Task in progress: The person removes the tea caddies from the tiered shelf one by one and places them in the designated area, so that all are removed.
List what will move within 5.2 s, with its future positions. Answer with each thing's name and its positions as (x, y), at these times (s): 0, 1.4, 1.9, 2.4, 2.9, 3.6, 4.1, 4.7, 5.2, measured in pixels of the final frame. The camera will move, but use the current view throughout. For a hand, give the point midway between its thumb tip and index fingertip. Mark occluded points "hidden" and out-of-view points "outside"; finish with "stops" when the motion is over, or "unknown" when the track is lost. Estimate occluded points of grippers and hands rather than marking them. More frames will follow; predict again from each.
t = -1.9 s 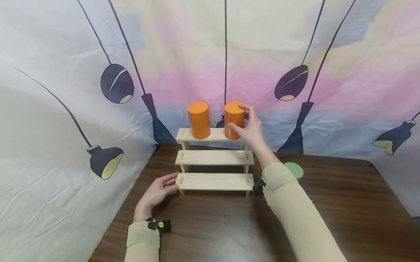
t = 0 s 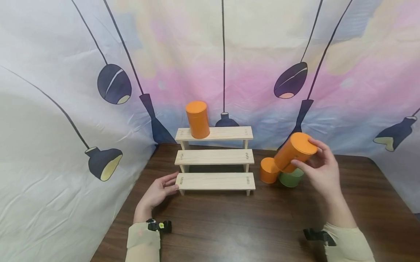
tall orange tea caddy: (295, 152) (326, 168) (322, 171) (320, 172) stops
right hand: (298, 150) (326, 161) (321, 163) (317, 167) (316, 168) stops

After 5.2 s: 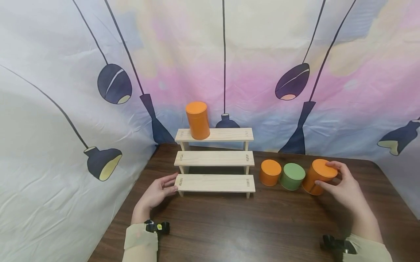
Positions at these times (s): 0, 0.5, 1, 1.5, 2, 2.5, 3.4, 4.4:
right hand: (318, 173) (319, 171) (319, 168) (322, 165) (303, 153) (232, 140) (194, 112) (190, 116)

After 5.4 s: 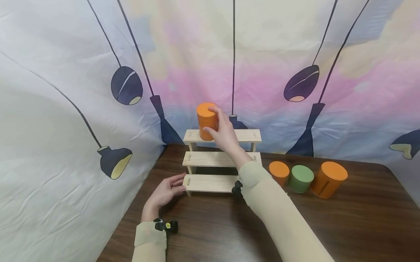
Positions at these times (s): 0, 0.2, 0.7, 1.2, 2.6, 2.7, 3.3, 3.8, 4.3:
tall orange tea caddy: (208, 122) (212, 124) (234, 134) (283, 148) (384, 161) (385, 162) (368, 177) (360, 185) (359, 186)
right hand: (201, 118) (205, 121) (233, 133) (284, 149) (393, 160) (394, 161) (374, 173) (363, 179) (362, 185)

